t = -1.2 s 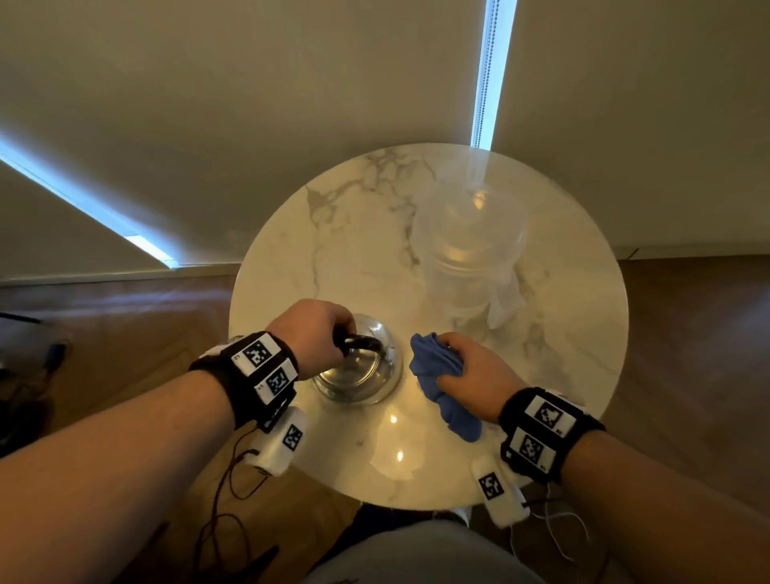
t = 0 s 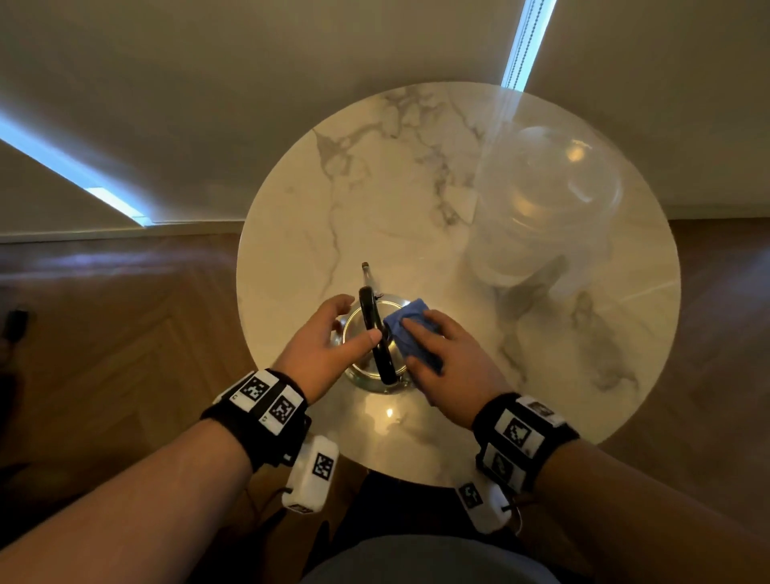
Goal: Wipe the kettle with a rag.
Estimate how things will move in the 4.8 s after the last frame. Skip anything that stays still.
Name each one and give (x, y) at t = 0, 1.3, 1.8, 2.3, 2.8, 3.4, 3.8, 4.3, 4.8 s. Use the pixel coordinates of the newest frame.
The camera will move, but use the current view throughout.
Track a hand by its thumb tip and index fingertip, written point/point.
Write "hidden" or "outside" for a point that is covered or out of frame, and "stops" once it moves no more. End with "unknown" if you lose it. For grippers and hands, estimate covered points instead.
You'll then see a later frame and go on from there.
steel kettle with black handle: (378, 343) (382, 344) (384, 342) (381, 342) (384, 344) (401, 275) (405, 240) (400, 235) (400, 235)
blue rag: (413, 332) (388, 289) (427, 347) (440, 375) (517, 340) (524, 333) (494, 312) (514, 336) (600, 362)
left hand: (377, 332)/(362, 301) (376, 333)/(364, 306) (375, 334)/(374, 309) (375, 333)/(362, 306) (365, 336)/(380, 327) (401, 241)/(393, 234) (410, 193)/(402, 194) (507, 295)/(495, 297) (572, 340)/(571, 314)
right hand: (411, 359)/(405, 320) (397, 287)/(384, 288) (432, 309)/(418, 302) (452, 345)/(429, 322) (498, 303)/(487, 291) (526, 298)/(510, 292) (497, 306)/(489, 276) (514, 370)/(498, 323) (612, 384)/(609, 365)

